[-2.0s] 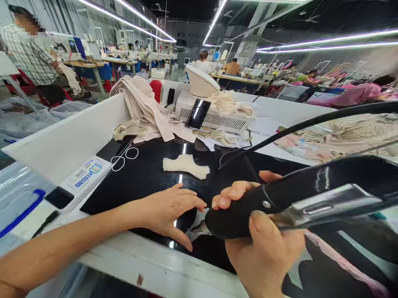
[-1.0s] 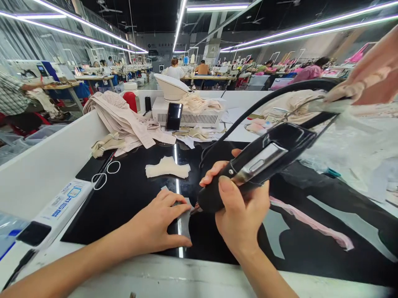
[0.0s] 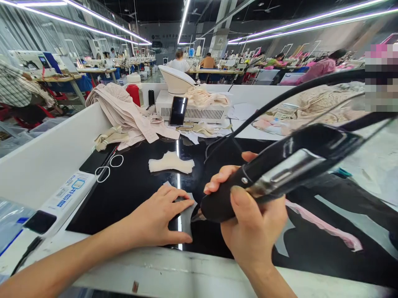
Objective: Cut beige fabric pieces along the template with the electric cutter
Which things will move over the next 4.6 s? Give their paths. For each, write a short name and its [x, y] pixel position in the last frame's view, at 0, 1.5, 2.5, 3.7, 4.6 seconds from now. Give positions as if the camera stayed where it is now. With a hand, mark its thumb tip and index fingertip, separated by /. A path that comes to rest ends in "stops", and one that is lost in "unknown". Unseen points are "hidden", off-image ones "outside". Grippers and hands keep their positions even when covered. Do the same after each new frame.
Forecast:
black electric cutter: [277, 172] [270, 170] [284, 182] [296, 185] [324, 174]
translucent fabric piece: [186, 215] [192, 222] [192, 221] [196, 214] [194, 219]
left hand: [190, 243]/[196, 205] [185, 227]/[195, 223] [187, 228]/[195, 223] [184, 251]/[197, 226] [190, 248]/[202, 224]
right hand: [229, 180]/[245, 158] [223, 182]/[240, 158] [235, 189]/[251, 162] [233, 190]/[253, 167] [264, 172]/[291, 155]

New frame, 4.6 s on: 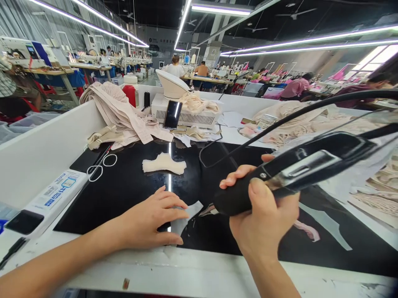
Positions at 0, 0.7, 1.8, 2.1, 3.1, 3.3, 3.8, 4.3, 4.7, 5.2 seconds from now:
black electric cutter: [289, 174] [269, 173] [324, 168] stops
translucent fabric piece: [184, 217] [187, 216] [180, 215] [177, 217] [165, 162] hidden hidden hidden hidden hidden
translucent fabric piece: [262, 220] [262, 220] [262, 220] [262, 220] [262, 220] [262, 220] [262, 220] [251, 236] [272, 254] [221, 250]
left hand: [179, 244]/[191, 221] [178, 242]/[193, 226] [173, 207]/[175, 209] [174, 200]/[176, 204] [162, 158]/[165, 150] [161, 157]/[163, 151] [193, 207]/[200, 209] [231, 240]/[238, 239] [212, 236]/[190, 242] [231, 221]/[220, 237]
right hand: [245, 172]/[267, 159] [233, 174]/[249, 161] [237, 185]/[256, 169] [179, 197]/[175, 190] [169, 160]/[170, 161] [162, 187]/[163, 186] [250, 240]/[245, 229] [267, 262]/[245, 252] [296, 256]/[276, 250] [250, 262]/[239, 265]

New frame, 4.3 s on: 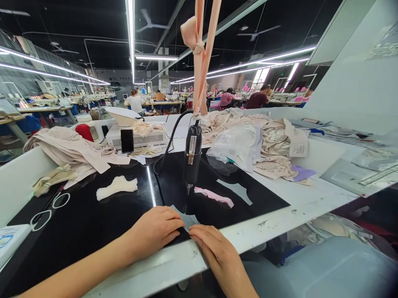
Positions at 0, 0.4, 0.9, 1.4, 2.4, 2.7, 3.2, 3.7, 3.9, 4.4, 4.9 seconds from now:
translucent fabric piece: [187, 220] [198, 227] [154, 239] [138, 233] [126, 229] stops
translucent fabric piece: hidden hidden hidden hidden [212, 189] [208, 195] [213, 196] [245, 192] [215, 207] [177, 243] [160, 243]
pink fabric strip: [214, 196] [214, 196] [214, 196] [214, 196] [217, 200] [210, 203] [212, 206] [208, 206] [203, 204] stops
left hand: [180, 231]/[187, 228] [162, 234]/[147, 248] [163, 212]/[165, 231] [137, 223]/[136, 227] [140, 226]/[148, 229] [170, 232]/[180, 238] [201, 217]/[203, 214] [200, 217]/[202, 214] [198, 219]/[200, 224] [177, 235]/[169, 239] [152, 230]/[144, 238]
right hand: [199, 235]/[187, 235] [212, 221]/[205, 224] [180, 238]/[170, 244] [162, 232]/[155, 230] [211, 181]/[213, 188] [206, 184]/[209, 193] [211, 186]/[211, 193] [248, 177]/[242, 180] [212, 203]/[210, 208] [174, 227]/[167, 226] [172, 245]/[177, 252]

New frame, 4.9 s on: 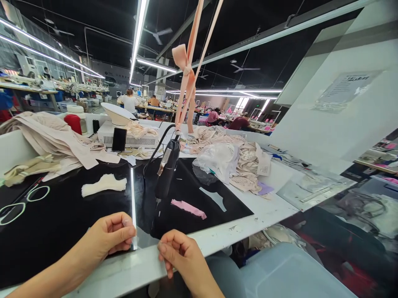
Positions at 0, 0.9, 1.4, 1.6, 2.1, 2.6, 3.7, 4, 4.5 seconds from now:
translucent fabric piece: [145, 239] [135, 230] [130, 257] [130, 259] [127, 265] [126, 254] [125, 251] [135, 233] [135, 236]
left hand: [140, 227]/[129, 235] [123, 218]/[118, 223] [130, 258]/[130, 255] [130, 262]/[132, 261] [126, 263]/[126, 260] [122, 240]/[115, 242] [124, 241]/[118, 240] [130, 234]/[130, 230] [135, 232]/[126, 245]
right hand: [157, 241]/[159, 249] [152, 230]/[155, 236] [143, 253]/[140, 238] [135, 249]/[133, 257] [157, 250]/[156, 240] [147, 250]/[145, 260] [143, 251]/[142, 232] [134, 238]/[130, 245] [146, 231]/[147, 233]

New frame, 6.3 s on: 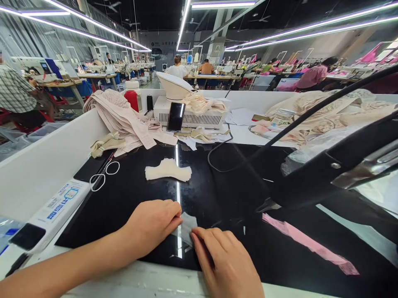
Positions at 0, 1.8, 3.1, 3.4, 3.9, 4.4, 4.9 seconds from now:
black electric cutter: [348, 170] [348, 170] [269, 174] [267, 173] [256, 170] [248, 166] [316, 202]
translucent fabric piece: [187, 228] [200, 240] [200, 245] stops
left hand: [179, 217]/[174, 221] [193, 236]/[195, 237] [190, 239]/[192, 243] [190, 240]/[192, 244] [191, 238]/[192, 244] [192, 239]/[192, 241] [192, 242]/[195, 242]

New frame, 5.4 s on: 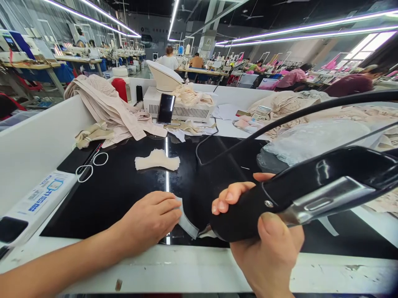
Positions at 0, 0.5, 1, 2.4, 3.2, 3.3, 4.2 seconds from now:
black electric cutter: [308, 196] [303, 195] [306, 192] [259, 193] [201, 153] [200, 151] [190, 150]
translucent fabric piece: [186, 222] [191, 231] [189, 231] [187, 229] [169, 205] [169, 204] [163, 203]
left hand: [180, 217]/[183, 216] [190, 229]/[191, 230] [188, 231]/[191, 231] [174, 228]/[189, 219] [146, 207]/[154, 195] [148, 207]/[155, 195] [149, 202]/[152, 196]
right hand: [264, 206]/[257, 178] [259, 204]/[257, 178] [261, 201]/[263, 176] [232, 200]/[237, 181] [174, 158]/[181, 153] [173, 157]/[182, 151] [163, 155]/[173, 148]

